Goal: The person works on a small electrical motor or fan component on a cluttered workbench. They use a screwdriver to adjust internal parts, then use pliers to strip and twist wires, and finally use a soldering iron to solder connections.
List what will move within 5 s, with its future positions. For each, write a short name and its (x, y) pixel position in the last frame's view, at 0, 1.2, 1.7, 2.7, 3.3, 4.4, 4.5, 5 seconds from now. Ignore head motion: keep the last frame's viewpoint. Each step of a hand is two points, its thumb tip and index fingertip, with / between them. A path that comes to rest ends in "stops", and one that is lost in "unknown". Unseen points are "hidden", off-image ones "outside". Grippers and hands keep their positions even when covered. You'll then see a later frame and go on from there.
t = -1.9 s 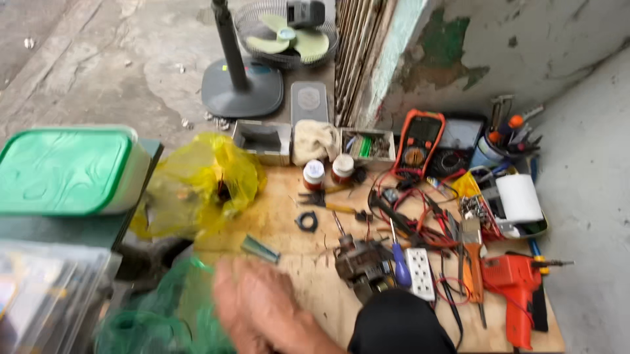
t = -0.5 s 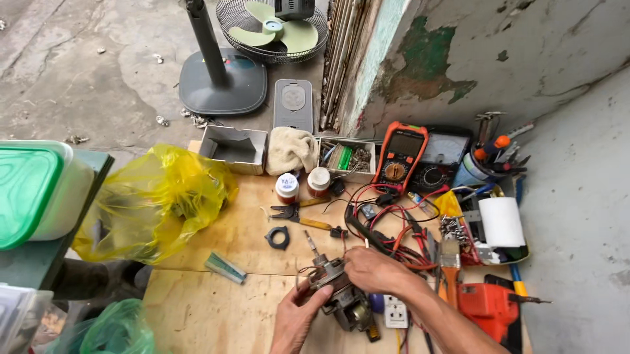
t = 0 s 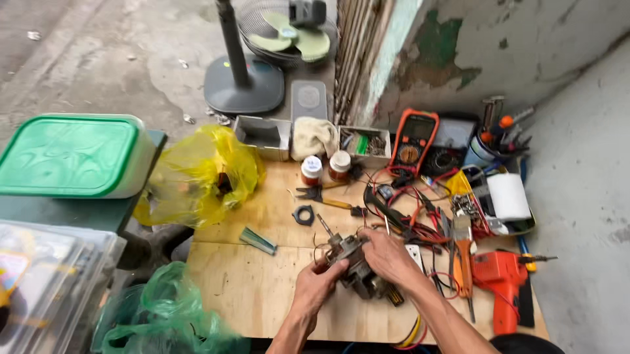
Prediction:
metal fan motor: (356, 265) (324, 258) (337, 258) (332, 243) (331, 244) (334, 247) stops
purple-handled screwdriver: (388, 228) (387, 235) (394, 243) (365, 286) (356, 279) (366, 282) stops
left hand: (345, 256)/(340, 260) (326, 306)/(316, 303) (331, 275)/(305, 276) (324, 228)/(316, 248) (324, 228)/(312, 246) (326, 232)/(317, 252) stops
right hand: (369, 238)/(357, 228) (391, 251)/(401, 238) (389, 255)/(393, 257) (368, 295)/(358, 276) (359, 286)/(349, 270) (373, 279)/(360, 270) (373, 279)/(360, 269) (368, 282)/(356, 271)

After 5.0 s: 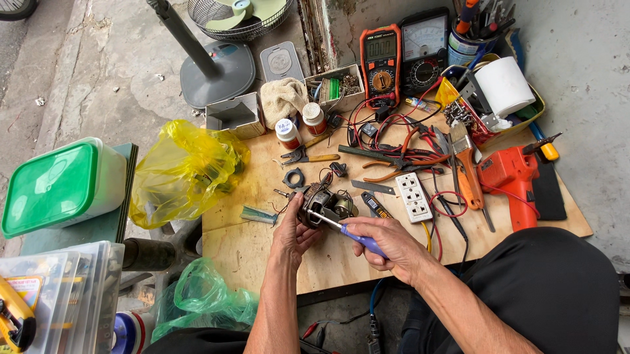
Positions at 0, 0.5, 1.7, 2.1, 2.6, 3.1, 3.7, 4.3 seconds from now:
metal fan motor: (323, 206) (326, 207) (326, 208) (323, 210) (314, 217) stops
purple-handled screwdriver: (348, 231) (346, 236) (338, 232) (350, 242) (344, 252) (341, 257) (337, 265) (338, 263)
left hand: (302, 192)/(306, 215) (306, 194)/(308, 213) (309, 201)/(305, 221) (293, 219)/(307, 218) (331, 233)/(333, 240) (333, 236)/(336, 247) (320, 240)/(333, 243) (327, 239)/(327, 252)
right hand: (349, 227)/(340, 221) (339, 229)/(334, 230) (345, 248)/(344, 238) (346, 248)/(356, 244) (341, 263)/(346, 249) (343, 273)/(353, 266) (343, 264)/(341, 289) (336, 270)/(336, 273)

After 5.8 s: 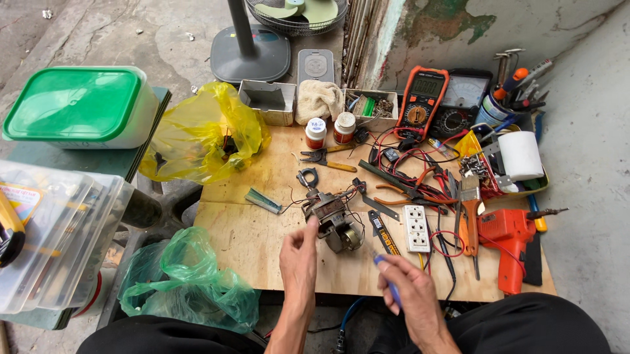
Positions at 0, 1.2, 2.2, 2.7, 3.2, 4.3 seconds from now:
purple-handled screwdriver: (384, 268) (362, 240) (359, 239) (359, 245) (358, 246) (359, 224)
left hand: (314, 220)/(315, 236) (316, 196)/(308, 206) (313, 197)/(312, 207) (315, 198)/(313, 209) (317, 199)/(313, 208) (317, 217)/(295, 215)
right hand: (378, 266)/(371, 260) (364, 244)/(357, 237) (363, 244)/(355, 236) (364, 241)/(357, 243) (359, 235)/(348, 251) (361, 230)/(368, 238)

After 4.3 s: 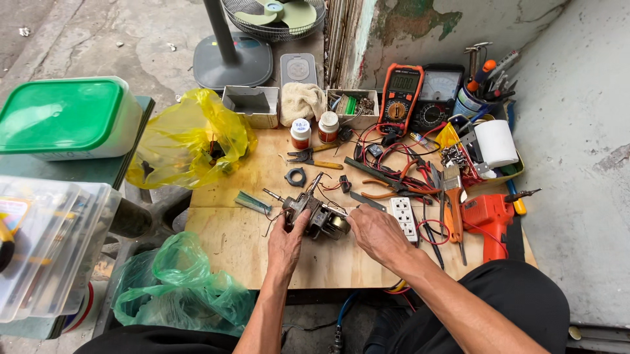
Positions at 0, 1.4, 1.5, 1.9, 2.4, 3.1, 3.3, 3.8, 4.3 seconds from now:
metal fan motor: (314, 216) (308, 213) (309, 214) (308, 213) (313, 216) (306, 226) (312, 220) (328, 214) (327, 214)
purple-handled screwdriver: (348, 217) (365, 213) (364, 213) (353, 211) (372, 244) (368, 264) (366, 259) (383, 262) (384, 234)
left hand: (307, 213)/(286, 213) (304, 217)/(302, 213) (304, 218)/(302, 213) (304, 218)/(301, 214) (306, 219)/(294, 218) (311, 231)/(280, 222) (324, 234)/(288, 215) (341, 233)/(309, 194) (346, 242)/(297, 201)
right hand: (350, 223)/(357, 230) (340, 211)/(347, 209) (337, 210)/(344, 210) (337, 209)/(342, 208) (356, 203)/(353, 211) (347, 224)/(344, 227) (345, 224)/(348, 227) (360, 222)/(355, 236) (365, 204)/(365, 221)

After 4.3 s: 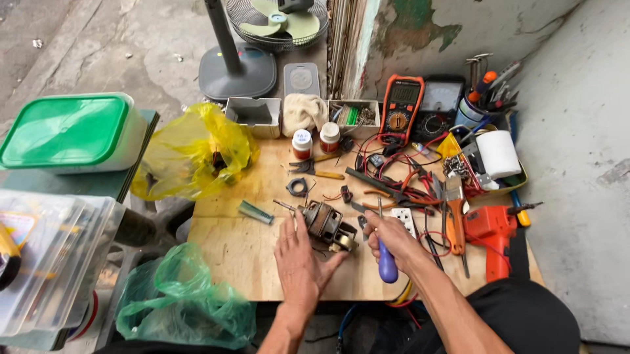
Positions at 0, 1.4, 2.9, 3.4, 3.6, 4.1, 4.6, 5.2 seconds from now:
metal fan motor: (327, 225) (314, 226) (312, 226) (311, 220) (313, 224) (311, 219) (312, 219) (320, 219)
purple-handled screwdriver: (384, 246) (346, 226) (344, 236) (339, 219) (348, 236) (336, 222) (345, 227) (357, 216)
left hand: (346, 253)/(297, 212) (328, 252)/(285, 204) (324, 253)/(285, 205) (325, 247)/(284, 201) (328, 247)/(284, 201) (331, 239)/(294, 193) (337, 237)/(287, 194) (327, 251)/(290, 210)
right hand: (365, 215)/(365, 233) (353, 232)/(349, 224) (335, 221)/(331, 236) (338, 227)/(340, 221) (333, 225)/(334, 230) (334, 226)/(335, 227) (336, 232)/(343, 224) (352, 215)/(359, 225)

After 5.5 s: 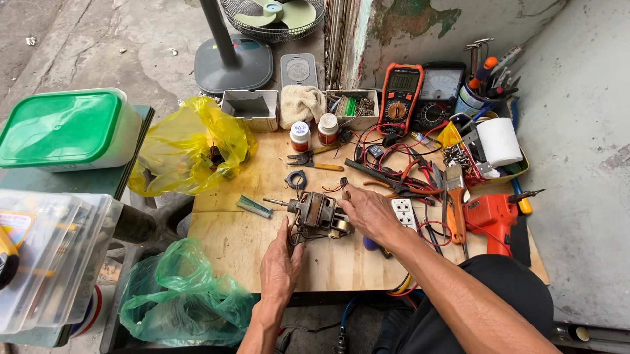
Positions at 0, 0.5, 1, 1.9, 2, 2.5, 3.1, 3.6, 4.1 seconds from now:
purple-handled screwdriver: (366, 234) (371, 242) (378, 218) (356, 230) (350, 231) (343, 235) (344, 236) (348, 240) (344, 244)
left hand: (301, 247)/(284, 217) (377, 238)/(371, 230) (371, 210)/(369, 208) (308, 230)/(284, 201) (306, 231)/(284, 202) (303, 235)/(288, 204) (304, 235)/(288, 204) (298, 201)/(288, 208) (305, 183)/(299, 204)
right hand: (342, 201)/(349, 203) (335, 190)/(343, 207) (394, 206)/(388, 222) (382, 230)/(377, 230) (376, 230)/(371, 229) (365, 233)/(364, 240) (364, 230)/(365, 253) (353, 232)/(355, 248) (336, 240)/(336, 252)

